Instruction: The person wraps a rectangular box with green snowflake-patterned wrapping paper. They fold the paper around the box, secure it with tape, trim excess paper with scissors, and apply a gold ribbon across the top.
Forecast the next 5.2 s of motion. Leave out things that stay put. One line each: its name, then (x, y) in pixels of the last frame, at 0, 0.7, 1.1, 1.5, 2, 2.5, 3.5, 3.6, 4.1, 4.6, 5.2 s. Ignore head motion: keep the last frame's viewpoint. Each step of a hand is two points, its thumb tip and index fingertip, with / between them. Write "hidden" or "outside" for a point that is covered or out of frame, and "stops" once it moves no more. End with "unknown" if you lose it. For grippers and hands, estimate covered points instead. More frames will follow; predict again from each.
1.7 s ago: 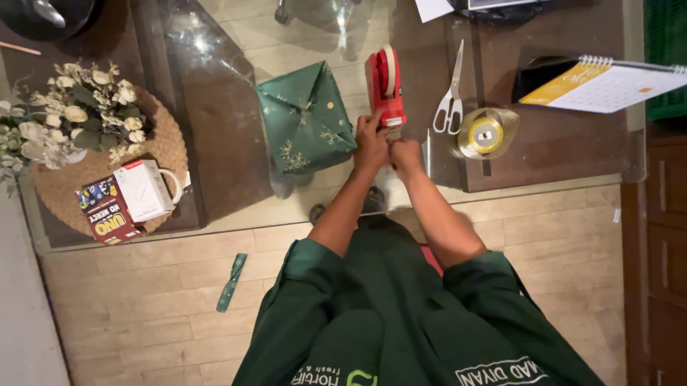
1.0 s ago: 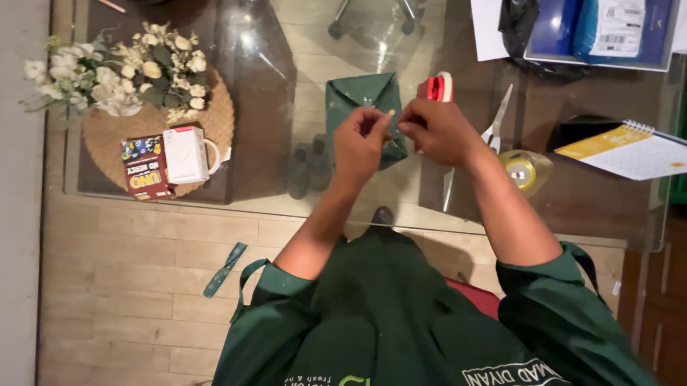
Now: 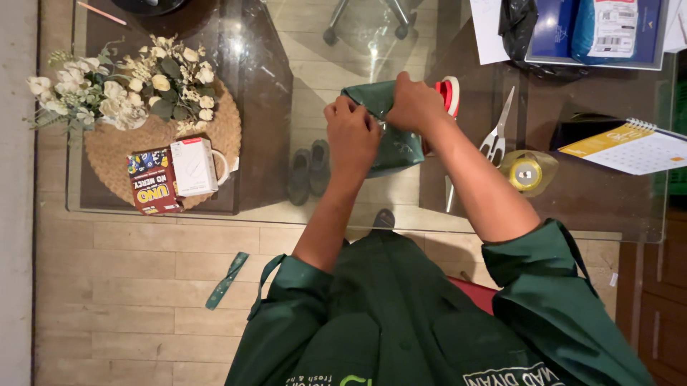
box wrapped in green snowflake paper: (383, 127) (380, 127) (378, 128) (372, 96) (350, 120) (357, 121) (375, 129) (374, 130) (396, 126) (388, 130) (375, 125)
left hand: (370, 119)/(367, 118) (373, 118)/(331, 89) (365, 117)/(331, 93) (305, 117)/(314, 107) (311, 146)/(319, 136) (347, 151)/(321, 124) (363, 137)/(347, 112) (367, 128)/(350, 102) (357, 139)/(350, 124) (369, 142)/(349, 117) (326, 136)/(307, 129)
right hand: (390, 111)/(404, 90) (382, 116)/(400, 87) (388, 117)/(395, 93) (380, 141)/(396, 96) (360, 170)/(352, 143) (381, 148)/(400, 121) (374, 165)/(413, 107) (372, 166)/(413, 107) (363, 170)/(367, 127) (411, 146)/(425, 133) (398, 138)/(424, 129)

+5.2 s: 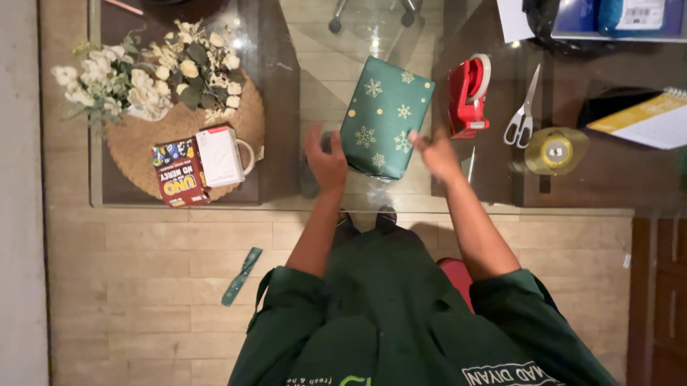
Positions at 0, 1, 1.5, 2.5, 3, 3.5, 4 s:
box wrapped in green snowflake paper: (385, 118) (354, 111) (359, 90) (362, 83) stops
left hand: (338, 130)/(318, 123) (325, 126)/(300, 128) (337, 126)/(309, 114) (327, 104)/(307, 99) (333, 118)/(312, 111) (303, 189)/(313, 185) (307, 184)/(314, 181)
right hand: (410, 130)/(434, 121) (393, 112)/(405, 93) (402, 88)/(421, 61) (401, 94)/(422, 80) (406, 96)/(432, 79) (335, 198)/(335, 195) (362, 168)/(361, 156)

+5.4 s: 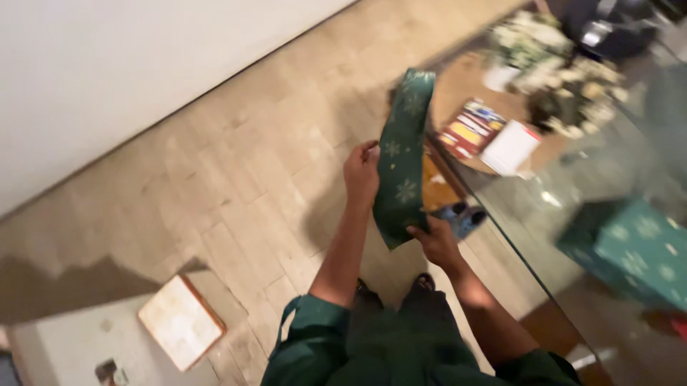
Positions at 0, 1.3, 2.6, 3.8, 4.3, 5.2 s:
long strip of green snowflake paper: (403, 159) (388, 140) (398, 145) (372, 134) (427, 140) (433, 181)
left hand: (374, 151)/(371, 149) (373, 77)/(366, 80) (399, 107)/(395, 108) (360, 110)/(364, 101) (383, 155)/(386, 139) (416, 197)/(415, 189)
right hand: (409, 229)/(407, 222) (415, 154)/(408, 152) (405, 166)/(396, 164) (477, 153)/(480, 146) (493, 142)/(496, 129) (466, 199)/(457, 182)

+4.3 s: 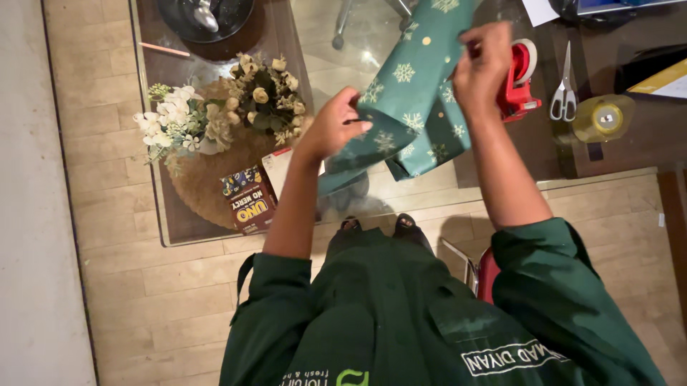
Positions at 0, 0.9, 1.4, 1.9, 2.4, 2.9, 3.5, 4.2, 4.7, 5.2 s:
box wrapped in green snowflake paper: (427, 134) (427, 134) (427, 134) (427, 134) (380, 122) (315, 128) stops
long strip of green snowflake paper: (403, 91) (429, 127) (450, 138) (473, 140) (440, 147) (422, 151) (378, 120) (367, 109) (364, 104) (359, 102)
white-handled scissors: (566, 86) (566, 86) (566, 86) (566, 86) (566, 86) (566, 86) (517, 98) (505, 156) (435, 166) (422, 162)
left hand: (369, 127)/(365, 110) (422, 150)/(417, 143) (433, 145)/(426, 130) (445, 161)/(445, 139) (421, 148)/(419, 137) (426, 159)/(428, 156) (414, 127)/(400, 121) (402, 118)/(389, 114) stops
right hand: (470, 53)/(466, 40) (472, 125)/(455, 113) (474, 122)/(491, 115) (499, 127)/(513, 124) (473, 142)/(478, 143) (481, 131)/(481, 130) (479, 137)/(493, 129) (485, 179)/(485, 171) (410, 208)/(415, 185) (405, 198)/(406, 182)

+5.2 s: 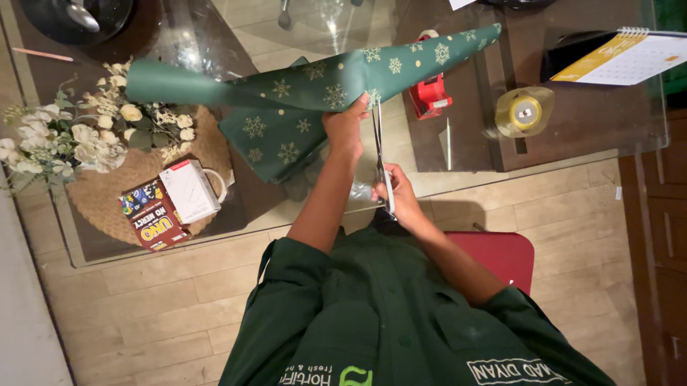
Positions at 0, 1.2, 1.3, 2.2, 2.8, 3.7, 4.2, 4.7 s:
long strip of green snowflake paper: (320, 84) (317, 84) (316, 83) (310, 84) (310, 87) (334, 52) (383, 39) (394, 50)
white-handled scissors: (382, 166) (374, 142) (373, 141) (371, 130) (371, 123) (390, 153) (394, 128) (394, 128)
left hand: (365, 96)/(353, 90) (359, 97)/(348, 90) (358, 97)/(346, 90) (361, 98)/(353, 92) (363, 101)/(355, 94) (352, 115)/(342, 98) (357, 113)/(358, 94) (371, 101)/(368, 96)
right hand: (376, 186)/(377, 168) (366, 168)/(373, 148) (365, 168)/(373, 148) (363, 153)/(372, 135) (363, 146)/(372, 129) (394, 173)/(397, 150) (453, 89)/(443, 99) (452, 86)/(443, 89)

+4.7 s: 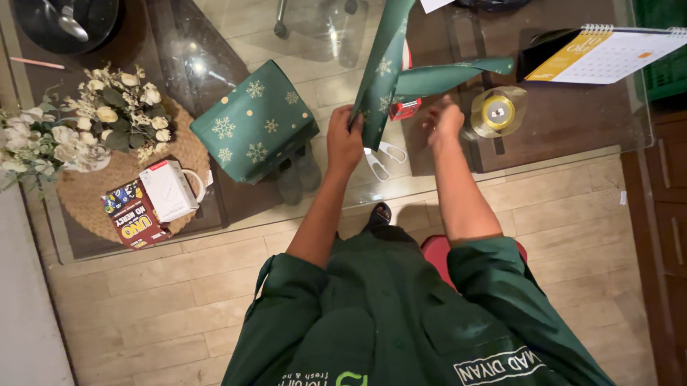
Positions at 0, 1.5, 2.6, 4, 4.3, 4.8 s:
box wrapped in green snowflake paper: (254, 121) (254, 121) (254, 121) (254, 121) (254, 121) (280, 122)
long strip of green snowflake paper: (382, 66) (344, 101) (371, 101) (352, 95) stops
roll of gold ribbon: (497, 112) (497, 112) (497, 112) (350, 148) (326, 116) (313, 55)
left hand: (360, 116)/(358, 111) (351, 123)/(346, 121) (368, 119)/(350, 105) (258, 126)/(263, 112) (336, 166)/(328, 143) (278, 142)/(275, 146)
right hand: (447, 98)/(438, 100) (370, 148)/(375, 122) (424, 125)/(452, 107) (370, 162)/(374, 117) (347, 118)/(359, 82) (323, 67)/(337, 33)

